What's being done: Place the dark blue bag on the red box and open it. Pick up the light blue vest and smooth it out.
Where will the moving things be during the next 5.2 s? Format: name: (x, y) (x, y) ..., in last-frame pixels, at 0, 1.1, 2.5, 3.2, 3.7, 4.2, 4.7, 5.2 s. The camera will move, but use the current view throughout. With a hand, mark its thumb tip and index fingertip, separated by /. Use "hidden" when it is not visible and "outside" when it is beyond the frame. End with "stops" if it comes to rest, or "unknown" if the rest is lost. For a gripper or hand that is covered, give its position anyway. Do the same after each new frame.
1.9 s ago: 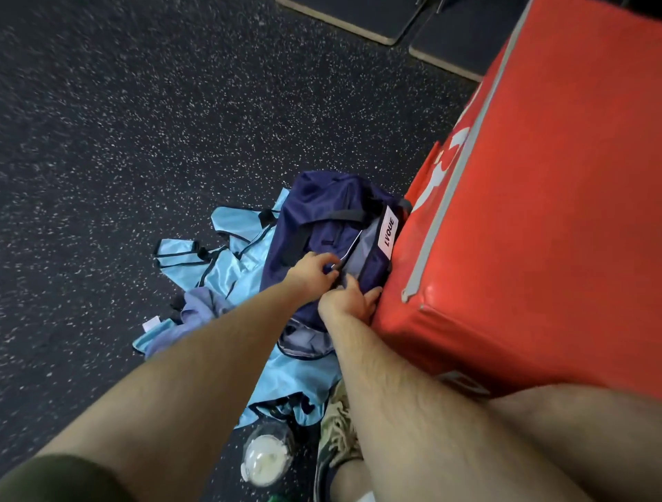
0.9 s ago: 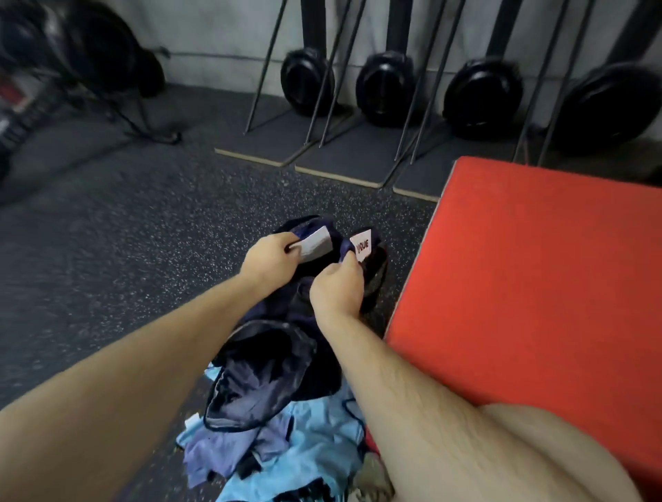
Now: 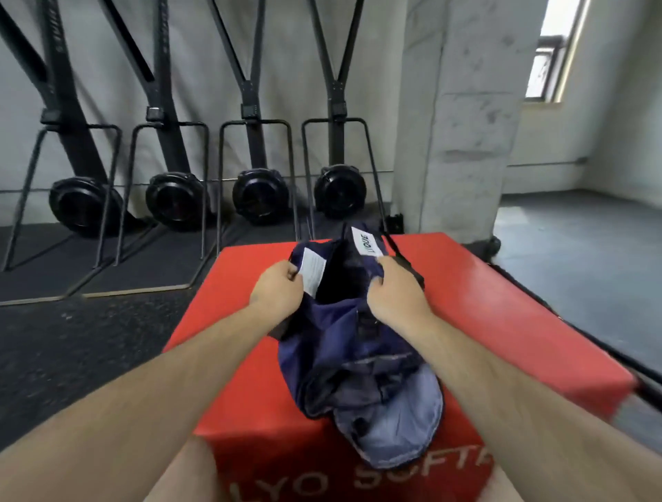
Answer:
dark blue duffel bag: (350, 331) (344, 332) (399, 307) (528, 308) (530, 308) (440, 293) stops
left hand: (296, 275)/(297, 277) (316, 324)/(317, 311) (375, 323)/(367, 301) (493, 342)/(488, 330) (498, 351)/(505, 340) (363, 283)/(359, 289) (185, 318)/(182, 329) outside
right hand: (377, 278)/(373, 263) (349, 323)/(362, 315) (416, 346)/(419, 333) (530, 373)/(531, 349) (512, 348)/(524, 333) (369, 283)/(366, 284) (188, 313)/(190, 317) outside

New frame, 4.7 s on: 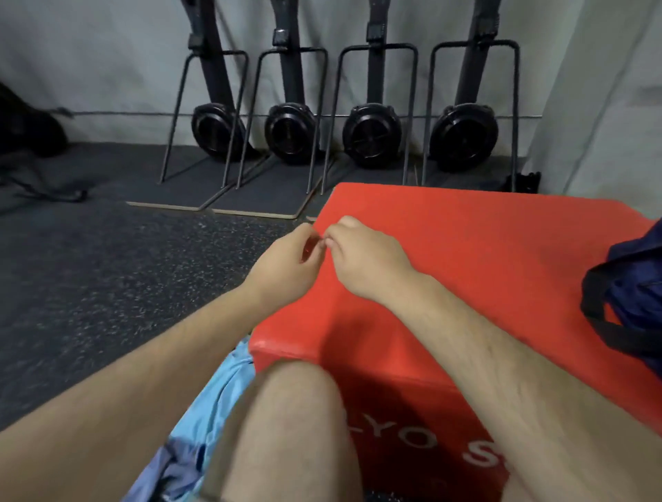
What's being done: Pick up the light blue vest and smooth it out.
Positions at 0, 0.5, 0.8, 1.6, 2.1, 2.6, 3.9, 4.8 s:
light blue vest: hidden (181, 443) (199, 424) (174, 428) (158, 313) (411, 237) (411, 283) (493, 286)
left hand: (324, 241)/(319, 252) (157, 363)/(151, 378) (198, 432)/(196, 430) (186, 384)/(193, 383) (192, 230)/(203, 218) (405, 203)/(397, 198) (478, 338)/(460, 307) (482, 263)/(472, 258)
right hand: (328, 237)/(326, 242) (164, 365)/(167, 371) (210, 429)/(206, 416) (200, 393)/(206, 374) (211, 229)/(214, 231) (475, 163)/(476, 171) (506, 302)/(478, 291) (519, 249)/(505, 245)

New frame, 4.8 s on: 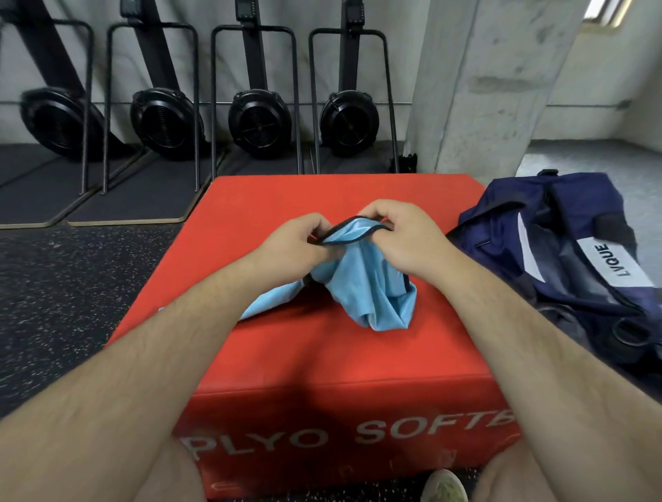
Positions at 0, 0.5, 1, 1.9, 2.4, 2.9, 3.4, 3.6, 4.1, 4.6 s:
light blue vest: (346, 274) (357, 288) (355, 246) (282, 277) (284, 291) (275, 268) (286, 237) (274, 248) (297, 265) (306, 262)
left hand: (340, 251)/(330, 247) (337, 238)/(340, 235) (323, 179)/(321, 188) (228, 172)/(240, 173) (283, 203)/(285, 208) (212, 194)/(203, 188) (171, 144)/(176, 138) (184, 139)/(191, 129) (211, 187)/(198, 196) (161, 179)/(186, 171)
right hand: (370, 232)/(353, 230) (354, 229)/(349, 228) (424, 163)/(424, 167) (318, 232)/(332, 239) (311, 225)/(323, 218) (362, 228)/(384, 228) (464, 162)/(439, 159) (423, 155)/(402, 156) (422, 177)/(387, 159) (436, 185)/(399, 181)

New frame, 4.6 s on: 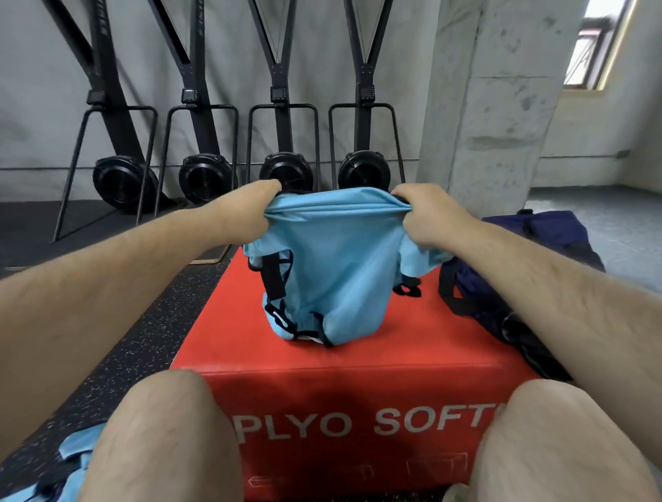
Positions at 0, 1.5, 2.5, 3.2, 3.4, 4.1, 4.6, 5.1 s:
light blue vest: (336, 264) (314, 234) (312, 203) (323, 266) (325, 258) (326, 253) (330, 273) (334, 280)
left hand: (251, 213)/(266, 208) (244, 165)/(230, 124) (224, 156)/(246, 151) (275, 311)/(295, 299) (284, 298)/(302, 287) (283, 294)/(286, 287) (255, 329)/(268, 326) (367, 314)/(368, 305)
right hand: (419, 214)/(396, 213) (414, 170)/(418, 153) (401, 140)/(389, 141) (381, 308)/(370, 301) (379, 297)/(371, 287) (378, 296)/(381, 286) (400, 322)/(390, 320) (416, 291)/(404, 284)

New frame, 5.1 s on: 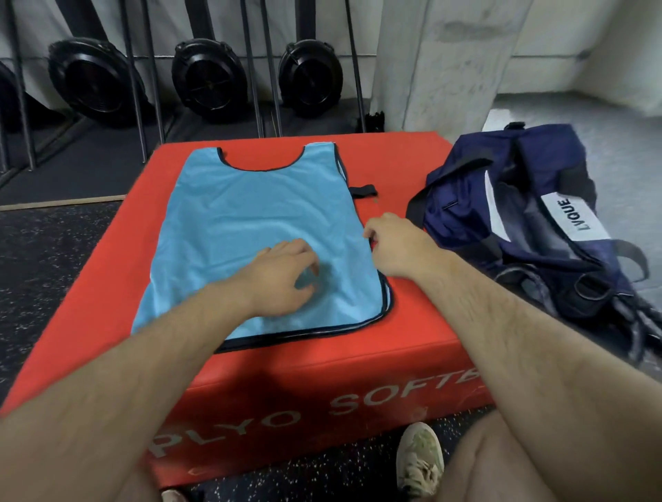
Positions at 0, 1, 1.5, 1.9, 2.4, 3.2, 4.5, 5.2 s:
light blue vest: (264, 243) (259, 238) (259, 238) (252, 238) (233, 239) (227, 236) (247, 237) (269, 246)
left hand: (316, 286)/(317, 271) (312, 246)/(310, 212) (242, 248)/(235, 228) (140, 257)/(143, 241) (174, 263)/(168, 236) (130, 253)/(144, 240) (213, 185)/(218, 186) (222, 210)/(216, 196)
right hand: (380, 246)/(365, 236) (312, 231)/(301, 211) (255, 247)/(264, 224) (181, 256)/(185, 233) (187, 261)/(174, 236) (176, 247)/(184, 247) (187, 230)/(189, 214) (323, 206)/(334, 191)

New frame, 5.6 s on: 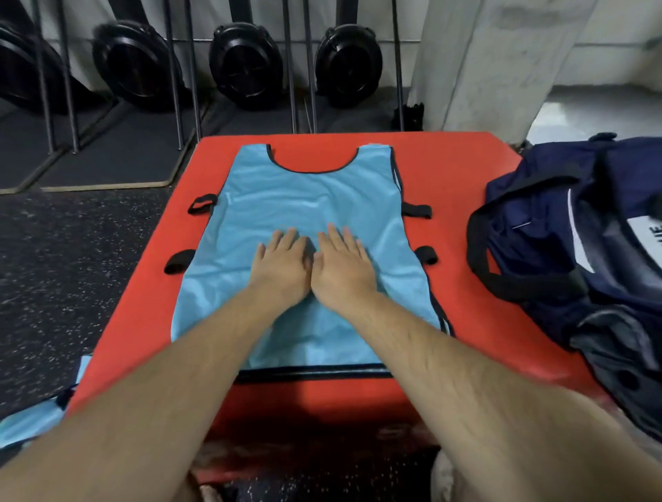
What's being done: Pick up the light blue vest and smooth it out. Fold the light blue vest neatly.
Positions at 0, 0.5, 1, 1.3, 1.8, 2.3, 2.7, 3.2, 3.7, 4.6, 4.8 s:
light blue vest: (310, 254) (317, 266) (320, 287) (322, 289) (326, 305) (324, 291) (329, 300) (335, 359) (321, 301) (321, 286) (319, 290)
left hand: (311, 253)/(305, 233) (296, 305)/(277, 276) (309, 344)/(299, 306) (307, 355)/(291, 313) (328, 441)/(319, 381) (209, 378)/(226, 368) (178, 314)/(173, 318) (155, 295)/(150, 314) (224, 214)/(220, 225) (233, 206)/(238, 204) (231, 207)/(232, 202)
right hand: (321, 253)/(323, 229) (401, 280)/(412, 255) (333, 340)/(342, 302) (379, 350)/(388, 309) (392, 420)/(388, 375) (467, 353)/(454, 343) (480, 309)/(481, 311) (508, 292)/(502, 303) (418, 220)/(420, 227) (402, 203)/(402, 199) (403, 205)/(405, 196)

